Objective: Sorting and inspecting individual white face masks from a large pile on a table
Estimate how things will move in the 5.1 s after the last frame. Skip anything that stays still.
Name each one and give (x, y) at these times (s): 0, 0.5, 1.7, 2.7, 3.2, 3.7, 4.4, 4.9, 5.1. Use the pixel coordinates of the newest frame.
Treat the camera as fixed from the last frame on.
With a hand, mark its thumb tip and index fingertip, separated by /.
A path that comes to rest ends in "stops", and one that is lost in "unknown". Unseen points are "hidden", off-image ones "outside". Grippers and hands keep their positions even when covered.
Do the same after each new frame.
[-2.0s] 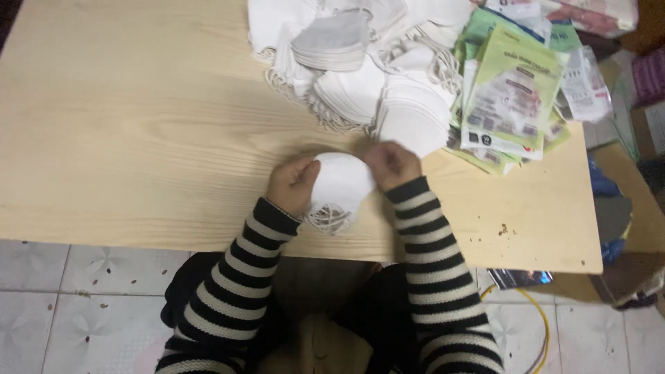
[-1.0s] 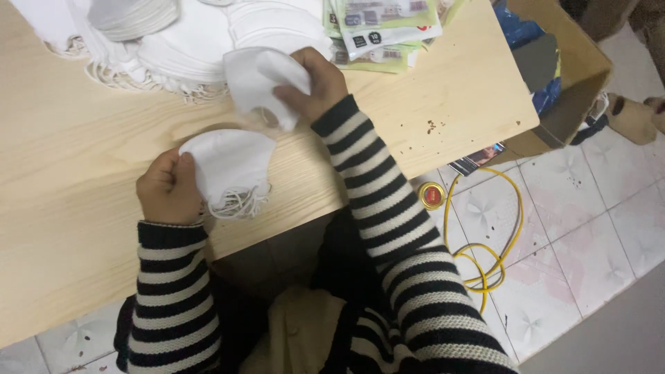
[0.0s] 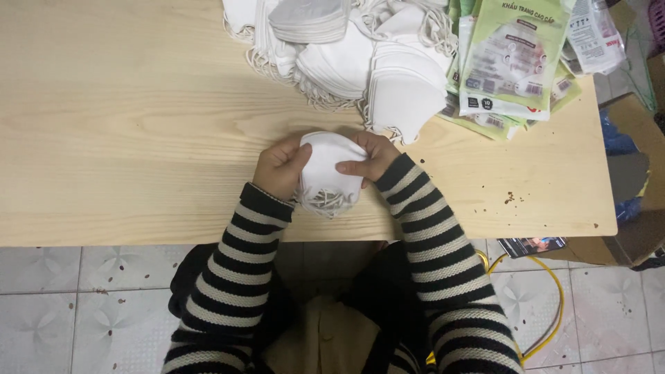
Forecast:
white face mask: (403, 107) (399, 103) (345, 150) hidden hidden hidden hidden hidden hidden
white face mask: hidden hidden (399, 94) (347, 156) hidden hidden hidden hidden hidden
white face mask: hidden hidden hidden (395, 95) (395, 95) (391, 103) (334, 159) hidden hidden
left hand: (310, 140)/(316, 136) (308, 143)/(314, 140) (301, 142)/(309, 137) (300, 141)/(309, 138) (308, 151)/(311, 137) (306, 157)/(314, 138) (310, 149)/(312, 156) (307, 152)/(307, 153) (304, 146)/(310, 145)
right hand: (328, 169)/(340, 154) (407, 117)/(440, 81) (372, 126)/(380, 119) (372, 129)/(375, 125) (400, 107)/(418, 91) (423, 103)/(431, 102) (357, 138)/(364, 134) (405, 109)/(435, 74) (426, 92)/(430, 89)

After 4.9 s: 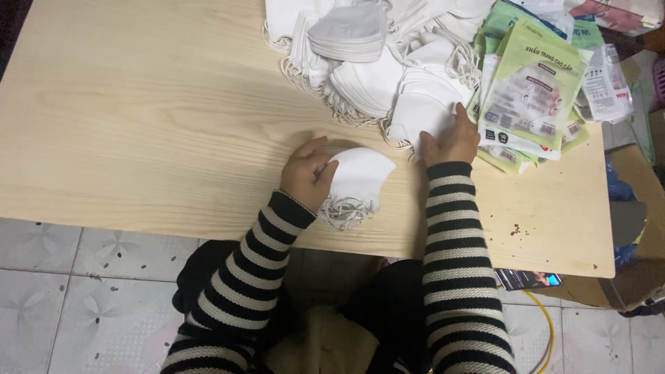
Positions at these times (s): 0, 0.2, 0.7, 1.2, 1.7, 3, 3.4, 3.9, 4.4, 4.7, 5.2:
stack of white face masks: (356, 182) (355, 178) (341, 187) (350, 173) (351, 175) (347, 184) (341, 185) (347, 187) (349, 188) (350, 187) (349, 193)
white face mask: (421, 121) (419, 121) (375, 163) (360, 159) hidden hidden hidden hidden hidden hidden hidden
white face mask: hidden hidden hidden hidden hidden (414, 126) (400, 155) (357, 174) hidden hidden hidden
white face mask: hidden hidden hidden hidden hidden hidden hidden (423, 121) (418, 125) (423, 127) (356, 178)
left hand: (333, 163)/(332, 163) (332, 157)/(337, 156) (329, 149)/(340, 151) (329, 153)/(335, 151) (324, 148)/(334, 147) (327, 155)/(336, 149) (325, 157)/(330, 152) (334, 159)/(338, 152) (334, 169)/(337, 149) (330, 172)/(337, 161) (339, 163)/(338, 159)
right hand: (426, 134)/(460, 105) (451, 120)/(455, 118) (398, 148)/(402, 142) (410, 130)/(417, 125) (434, 128)/(436, 123) (433, 126)/(444, 112) (422, 137)/(427, 133) (380, 147)/(380, 147) (421, 141)/(456, 109) (455, 120)/(460, 119) (376, 156)/(377, 152)

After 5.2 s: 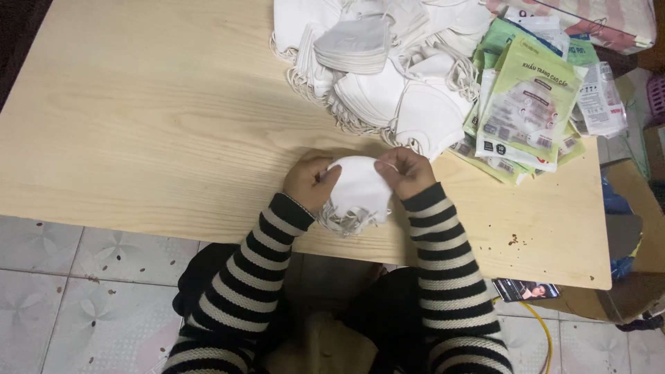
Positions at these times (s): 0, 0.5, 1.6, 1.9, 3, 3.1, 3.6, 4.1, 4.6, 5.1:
stack of white face masks: (355, 195) (335, 194) (413, 139) stops
small stack of white face masks: hidden hidden hidden hidden (354, 195) (354, 193) (353, 184) (353, 182) (341, 173) (350, 191)
white face mask: (359, 184) (287, 125) (340, 168) (342, 169) hidden hidden hidden hidden hidden hidden
white face mask: hidden hidden (417, 137) (417, 138) (360, 193) (360, 191) hidden hidden hidden hidden
white face mask: hidden hidden hidden hidden (430, 146) (430, 146) (420, 144) (417, 145) (379, 187) (361, 189)
left hand: (343, 169)/(342, 165) (261, 128)/(274, 128) (317, 150)/(330, 154) (323, 153)/(334, 152) (347, 167)/(353, 182) (347, 166)/(354, 180) (339, 159)/(343, 176) (336, 157)/(346, 164) (328, 149)/(340, 150) (346, 164)/(349, 176)
right hand: (378, 163)/(379, 159) (349, 193)/(358, 148) (423, 145)/(439, 124) (422, 149)/(437, 132) (358, 180)/(365, 174) (359, 179)/(367, 171) (421, 154)/(444, 130) (423, 155)/(436, 138) (395, 174)/(401, 163) (366, 175)/(374, 169)

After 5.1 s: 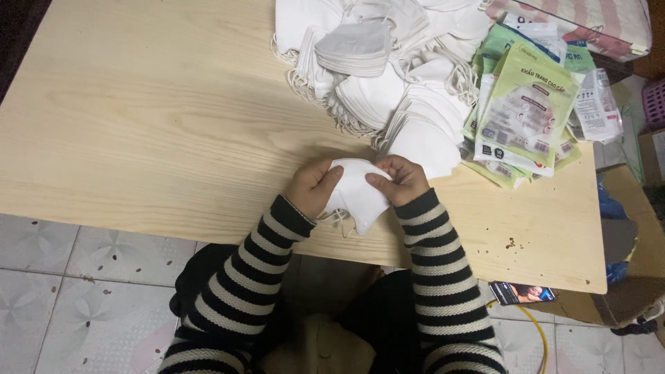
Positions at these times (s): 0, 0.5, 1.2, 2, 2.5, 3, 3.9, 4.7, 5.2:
white face mask: (427, 148) (416, 149) (366, 187) hidden hidden hidden hidden hidden hidden
white face mask: hidden hidden (426, 146) (414, 146) (413, 153) (366, 190) hidden hidden hidden
white face mask: hidden hidden hidden hidden hidden (426, 145) (414, 147) (398, 177) (358, 190)
left hand: (347, 166)/(349, 178) (335, 159)/(344, 167) (335, 159)/(346, 161) (338, 163)/(348, 162) (334, 160)/(341, 153) (335, 158)/(346, 161) (336, 163)/(345, 158) (332, 158)/(339, 150) (340, 168)/(346, 161)
right hand: (366, 177)/(374, 171) (420, 159)/(438, 138) (367, 172)/(375, 166) (417, 158)/(440, 132) (439, 144)/(446, 147) (374, 171)/(385, 165) (417, 156)/(442, 134) (411, 152)/(421, 145) (364, 170)/(371, 166)

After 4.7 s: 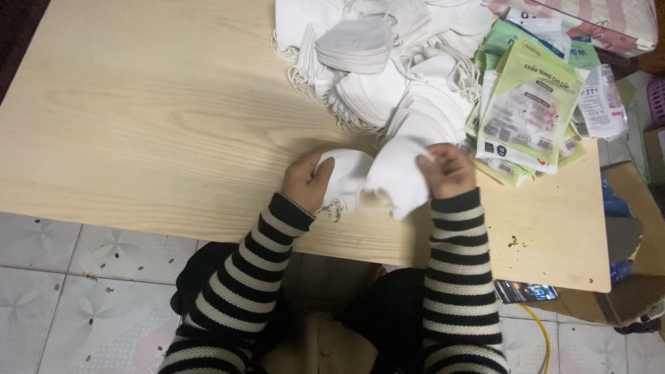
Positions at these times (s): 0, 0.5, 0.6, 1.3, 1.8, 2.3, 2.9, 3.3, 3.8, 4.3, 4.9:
white face mask: (399, 175) (359, 187) (356, 184) hidden hidden hidden hidden hidden hidden hidden hidden
white face mask: hidden (422, 142) (422, 142) (414, 143) (409, 154) (356, 186) hidden hidden hidden hidden hidden
white face mask: hidden hidden hidden hidden hidden (423, 141) (415, 143) (402, 171) (360, 188) hidden hidden
white face mask: hidden hidden hidden hidden hidden hidden hidden hidden (422, 141) (411, 143) (409, 162)
left hand: (332, 155)/(340, 147) (341, 165)/(347, 158) (340, 163)/(346, 156) (329, 170)/(339, 140) (332, 164)/(338, 155) (342, 166)/(343, 163) (333, 161)/(337, 163) (334, 157)/(339, 159) (341, 163)/(341, 162) (339, 164)/(339, 162) (328, 158)/(334, 158)
right hand: (412, 150)/(423, 142) (365, 168)/(372, 164) (368, 163)/(373, 159) (420, 151)/(438, 135) (431, 145)/(441, 143) (365, 168)/(370, 160) (424, 150)/(446, 131) (415, 153)/(426, 145) (372, 166)/(375, 160) (418, 152)/(442, 132) (436, 143)/(444, 142)

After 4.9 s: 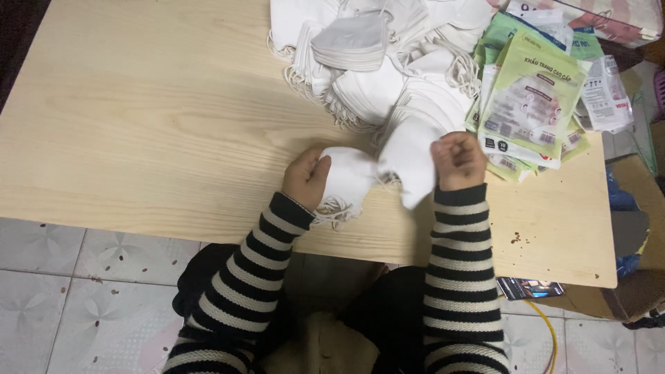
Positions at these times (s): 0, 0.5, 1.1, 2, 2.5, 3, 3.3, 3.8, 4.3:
white face mask: (408, 159) (359, 185) hidden hidden hidden hidden hidden hidden hidden
white face mask: hidden (420, 137) (413, 141) (360, 180) hidden hidden hidden hidden hidden
white face mask: hidden hidden hidden (419, 135) (411, 139) (410, 142) (381, 172) (353, 181) hidden
left hand: (327, 157)/(333, 157) (336, 160)/(345, 156) (329, 157)/(338, 154) (332, 156)/(341, 155) (332, 159)/(338, 154) (326, 155)/(332, 150) (325, 153)/(332, 148) (332, 157)/(335, 149) (330, 157)/(333, 142)
right hand: (435, 140)/(444, 138) (371, 163)/(376, 161) (421, 150)/(442, 132) (370, 167)/(376, 164) (417, 149)/(437, 129) (425, 142)/(438, 140) (386, 175)/(395, 152) (358, 173)/(368, 151) (424, 149)/(444, 129)

